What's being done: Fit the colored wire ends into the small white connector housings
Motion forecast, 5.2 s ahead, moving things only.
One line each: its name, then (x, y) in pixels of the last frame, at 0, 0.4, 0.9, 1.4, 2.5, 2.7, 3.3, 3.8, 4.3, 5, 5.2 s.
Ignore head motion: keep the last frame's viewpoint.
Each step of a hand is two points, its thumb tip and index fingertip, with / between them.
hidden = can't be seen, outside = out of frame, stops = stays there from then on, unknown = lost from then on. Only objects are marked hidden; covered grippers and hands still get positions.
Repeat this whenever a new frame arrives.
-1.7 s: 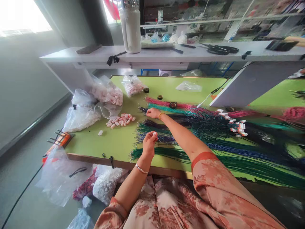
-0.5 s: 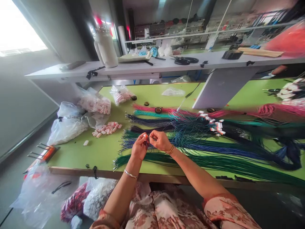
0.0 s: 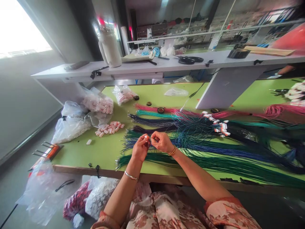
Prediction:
small white connector housing: (147, 137) (147, 138) (146, 138) (140, 134) (140, 135) (140, 135) (140, 136) (140, 134) (142, 134) stops
thin teal wire: hidden hidden hidden hidden (147, 112) (143, 112) (126, 113) (144, 127) (147, 133) stops
left hand: (147, 138)/(146, 135) (148, 138)/(146, 136) (148, 138)/(146, 137) (142, 134)/(140, 133) (141, 135)/(140, 134) (141, 135)/(141, 134) (141, 135)/(140, 135) (141, 134)/(139, 132) (143, 135)/(141, 132) stops
right hand: (151, 140)/(152, 141) (150, 141)/(152, 142) (149, 140)/(150, 143) (148, 120)/(148, 121) (148, 112)/(150, 114) (144, 114)/(145, 114) (126, 115)/(127, 115) (144, 128)/(146, 130) (147, 135)/(149, 137) (146, 135)/(148, 138) (146, 136)/(146, 138)

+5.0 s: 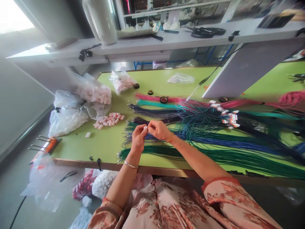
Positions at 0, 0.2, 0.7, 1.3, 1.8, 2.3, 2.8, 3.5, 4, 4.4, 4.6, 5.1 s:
small white connector housing: (145, 128) (144, 128) (142, 124) (142, 124) (142, 125) (142, 125) (143, 124) (146, 123) (147, 125) (147, 126) (147, 125) (145, 121)
thin teal wire: hidden hidden hidden (154, 103) (150, 102) (138, 104) (147, 121) (150, 122) (150, 124) (150, 125) (150, 124) (153, 125)
left hand: (148, 128)/(145, 126) (146, 127)/(144, 126) (143, 124)/(142, 123) (143, 124)/(142, 123) (144, 124)/(142, 123) (143, 124)/(142, 123) (145, 124)/(143, 122) (148, 124)/(146, 122) (149, 125)/(147, 124) (149, 126)/(147, 124) (149, 124)/(147, 123) (148, 120)/(145, 119)
right hand: (148, 128)/(150, 131) (148, 129)/(148, 131) (151, 114)/(150, 116) (154, 104)/(154, 104) (151, 103)/(151, 103) (139, 106)/(140, 106) (149, 124)/(150, 124) (151, 124)/(152, 125) (151, 126)/(151, 127) (151, 126)/(151, 128) (151, 126)/(151, 128) (156, 96)/(155, 97)

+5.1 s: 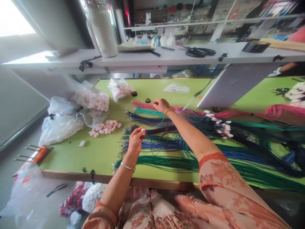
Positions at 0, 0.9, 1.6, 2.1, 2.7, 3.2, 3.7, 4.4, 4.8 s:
small white connector housing: (143, 130) (142, 130) (142, 130) (142, 130) (145, 131) (146, 132) (146, 133) (161, 122) (216, 115)
thin pink wire: hidden (151, 102) (139, 96) (141, 114) (149, 129) (149, 131) (148, 132) (166, 124) hidden
left hand: (145, 130)/(143, 128) (144, 129)/(143, 128) (144, 129)/(143, 129) (144, 130)/(142, 128) (146, 131)/(144, 130) (148, 132)/(145, 130) (148, 133)/(145, 132) (141, 129)/(144, 128) (137, 131)/(144, 130)
right hand: (154, 105)/(153, 106) (151, 104)/(151, 104) (141, 99)/(140, 99) (141, 116)/(142, 117) (150, 131)/(151, 132) (149, 132)/(151, 133) (149, 133)/(149, 135) (163, 129)/(163, 125) (209, 120)/(214, 117)

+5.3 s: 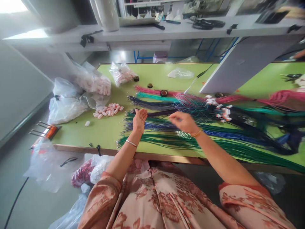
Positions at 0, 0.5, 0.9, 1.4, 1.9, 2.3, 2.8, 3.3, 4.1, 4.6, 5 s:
small white connector housing: hidden hidden (100, 115) (115, 132) (117, 136) (120, 132) (128, 132) (130, 133) (134, 138) (132, 137) (134, 135)
thin green wire: hidden hidden hidden (135, 138) (133, 128) (123, 131) (132, 135) (134, 135) (138, 138) (139, 138) hidden
left hand: (136, 109)/(145, 109) (104, 118)/(106, 115) (101, 120)/(102, 117) (118, 133)/(118, 130) (120, 137)/(119, 131) (120, 135)/(120, 128) (128, 135)/(128, 129) (130, 136)/(130, 131) (137, 137)/(135, 134) (135, 139)/(134, 135) (136, 137)/(135, 133)
right hand: (174, 118)/(172, 117) (148, 137)/(147, 138) (145, 136)/(147, 137) (138, 139)/(137, 140) (135, 130)/(136, 130) (124, 134)/(125, 134) (134, 138)/(135, 139) (136, 138)/(137, 140) (139, 141)/(140, 143) (151, 128)/(151, 128) (150, 126)/(150, 126)

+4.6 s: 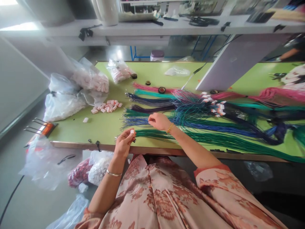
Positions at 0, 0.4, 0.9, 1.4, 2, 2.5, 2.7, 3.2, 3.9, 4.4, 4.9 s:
small white connector housing: (132, 132) (134, 130) (131, 131) (129, 132) (129, 131) (133, 125) (130, 126) (130, 124) (133, 125) stops
thin blue wire: hidden (149, 118) (147, 117) (147, 119) (142, 115) (137, 112) (130, 111) (135, 123) (138, 126) stops
left hand: (135, 133)/(133, 129) (136, 131)/(134, 127) (134, 131)/(132, 128) (131, 133)/(131, 130) (131, 131)/(131, 129) (136, 126)/(134, 124) (132, 126)/(130, 124) (131, 126)/(130, 122) (133, 126)/(132, 122) stops
right hand: (150, 123)/(150, 123) (149, 122)/(149, 122) (150, 121)/(148, 120) (149, 121)/(148, 122) (142, 118)/(144, 120) (138, 114)/(139, 114) (130, 114)/(131, 113) (136, 125)/(138, 127) (139, 128)/(141, 132) (138, 129)/(141, 132) (137, 129)/(139, 132)

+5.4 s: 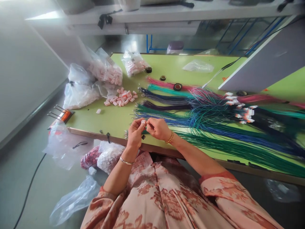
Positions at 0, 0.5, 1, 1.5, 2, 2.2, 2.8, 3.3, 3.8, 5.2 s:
thin dark green wire: hidden hidden (154, 109) (142, 104) (144, 114) (147, 120) (147, 120) (148, 122) (147, 120) (148, 119)
right hand: (148, 126)/(148, 128) (155, 111)/(155, 111) (155, 109)/(155, 110) (143, 106)/(143, 107) (145, 117)/(146, 117) (148, 122)/(149, 122) (149, 123)/(150, 125) (149, 124)/(151, 126) (147, 123)/(149, 126) (161, 106)/(161, 107)

